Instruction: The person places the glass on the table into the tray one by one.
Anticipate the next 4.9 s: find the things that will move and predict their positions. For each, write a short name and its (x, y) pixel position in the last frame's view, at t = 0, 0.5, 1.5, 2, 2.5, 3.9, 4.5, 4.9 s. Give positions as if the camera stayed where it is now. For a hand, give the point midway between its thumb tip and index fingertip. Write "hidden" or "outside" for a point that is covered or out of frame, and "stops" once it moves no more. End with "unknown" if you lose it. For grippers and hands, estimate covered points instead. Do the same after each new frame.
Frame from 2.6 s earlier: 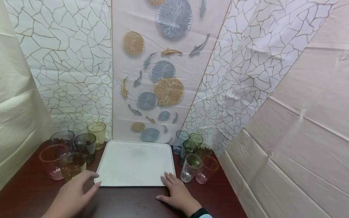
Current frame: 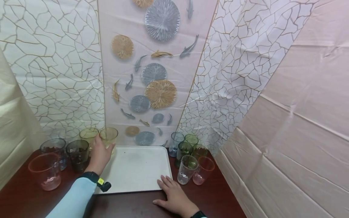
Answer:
pink glass: (46, 172) (46, 172) (46, 172) (46, 172) (46, 171) (104, 153) (106, 155) (107, 155)
left hand: (110, 137) (111, 137) (106, 150) unknown

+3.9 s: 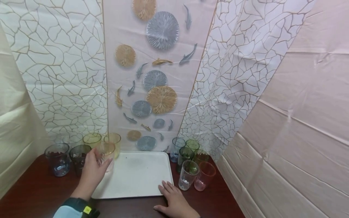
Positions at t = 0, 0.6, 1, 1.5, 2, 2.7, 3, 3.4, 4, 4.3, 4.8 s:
blue glass: (58, 160) (58, 160) (58, 160) (58, 160) (58, 160) (54, 162) (52, 165) (89, 171) (103, 175) stops
left hand: (109, 152) (110, 153) (110, 154) (94, 164) (54, 158) (53, 159) (52, 161) (89, 166) (104, 171) (105, 172) (106, 184)

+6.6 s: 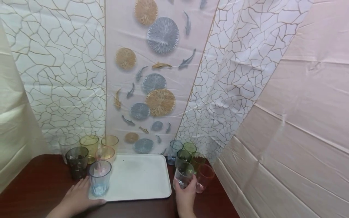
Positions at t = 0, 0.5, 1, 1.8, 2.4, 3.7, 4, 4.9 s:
clear glass: (184, 175) (153, 168) (130, 149) (126, 152) stops
pink glass: (204, 178) (204, 178) (204, 178) (204, 178) (204, 178) (204, 179) (203, 178) (144, 167)
right hand: (186, 174) (156, 158) (135, 146) (134, 149) (161, 167) (207, 173) (205, 173) (148, 160)

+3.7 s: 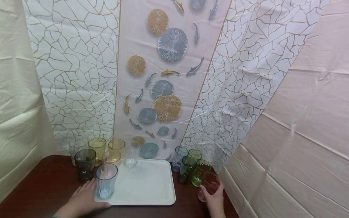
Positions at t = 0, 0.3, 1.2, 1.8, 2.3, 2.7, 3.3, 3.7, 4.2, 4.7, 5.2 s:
pink glass: (209, 186) (209, 186) (149, 171) (132, 163) stops
light green glass: (200, 173) (200, 173) (200, 173) (200, 173) (200, 173) (200, 173) (200, 173) (200, 173) (201, 173) (204, 177) (186, 181)
right hand: (212, 181) (211, 181) (153, 164) (136, 157) (133, 160) (135, 161) (173, 172) (206, 168) (208, 168) (210, 171) (189, 174)

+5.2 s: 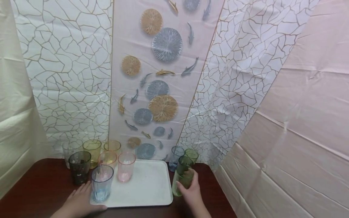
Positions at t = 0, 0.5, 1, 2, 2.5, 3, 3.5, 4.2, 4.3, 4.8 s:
light green glass: (182, 181) (147, 179) (125, 180) (123, 184) stops
dark gray glass: (184, 163) (184, 163) (184, 163) (184, 163) (184, 163) (184, 168) (183, 168) (159, 164) (154, 162) (143, 155)
right hand: (186, 173) (151, 172) (129, 174) (129, 177) (175, 172) (188, 165) (187, 165) (165, 159) (160, 156) (151, 150)

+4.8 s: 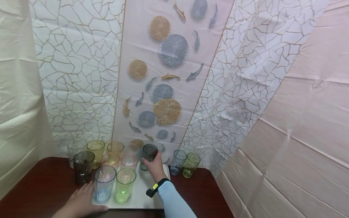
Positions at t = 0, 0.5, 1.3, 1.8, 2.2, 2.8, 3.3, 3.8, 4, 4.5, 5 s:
light green glass: (190, 165) (190, 165) (190, 165) (190, 165) (191, 164) (190, 167) (167, 169) (148, 166) (145, 169) stops
right hand: (154, 152) (151, 154) (170, 168) (195, 167) (195, 163) (195, 165) (173, 166) (153, 163) (150, 166) (150, 168) (179, 167)

